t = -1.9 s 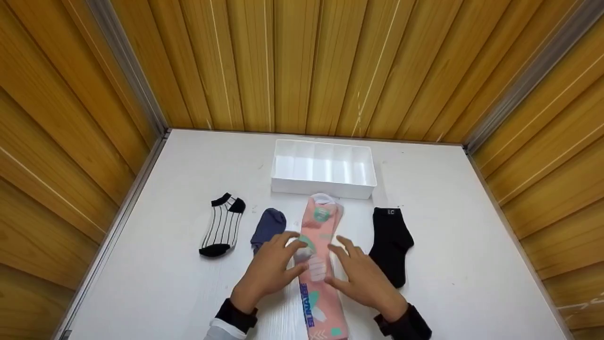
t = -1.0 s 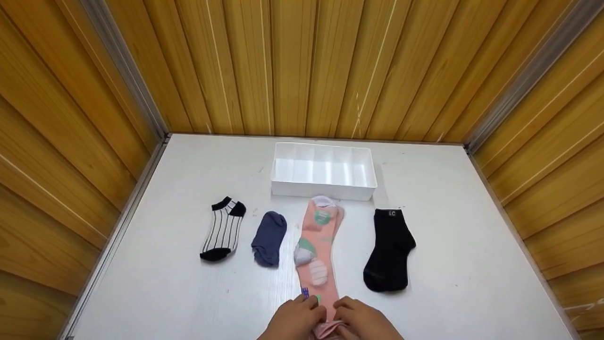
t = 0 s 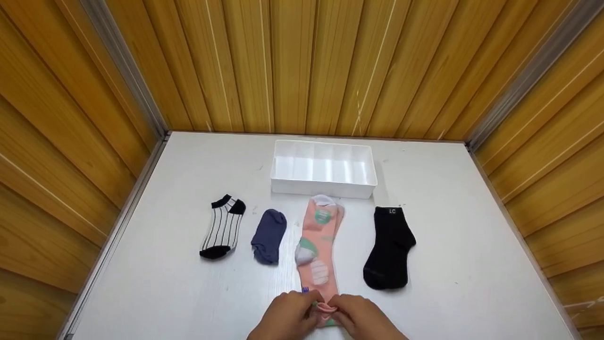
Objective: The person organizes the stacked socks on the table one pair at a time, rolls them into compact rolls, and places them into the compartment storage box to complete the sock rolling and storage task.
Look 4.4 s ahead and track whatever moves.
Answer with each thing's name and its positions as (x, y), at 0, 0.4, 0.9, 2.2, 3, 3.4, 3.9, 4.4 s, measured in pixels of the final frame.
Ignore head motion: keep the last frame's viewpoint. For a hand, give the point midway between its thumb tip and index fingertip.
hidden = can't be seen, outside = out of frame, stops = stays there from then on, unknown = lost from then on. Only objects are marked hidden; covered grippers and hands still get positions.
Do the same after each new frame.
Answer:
left hand: (326, 316) (321, 323) (323, 313) (323, 303) (323, 303) (327, 301) (325, 306) (325, 300)
right hand: (334, 317) (334, 309) (334, 319) (334, 307) (333, 300) stops

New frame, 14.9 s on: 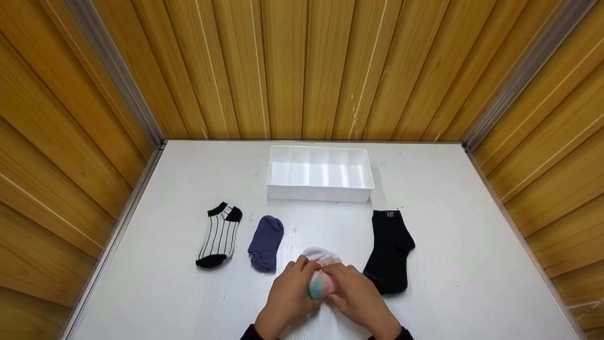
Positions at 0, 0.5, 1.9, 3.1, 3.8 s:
left hand: (325, 289) (324, 291) (326, 283) (290, 210) (274, 176)

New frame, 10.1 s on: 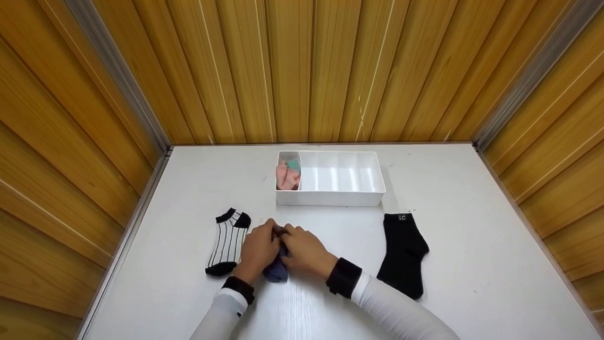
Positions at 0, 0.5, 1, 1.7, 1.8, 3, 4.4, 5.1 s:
navy blue pair of socks: (278, 255) (279, 256) (299, 264) (328, 274) (328, 273) (330, 266) stops
left hand: (284, 237) (281, 252) (302, 263) (325, 261) (320, 260) (330, 284) (329, 280) (328, 277)
right hand: (288, 253) (292, 255) (310, 265) (342, 275) (343, 272) (341, 285) stops

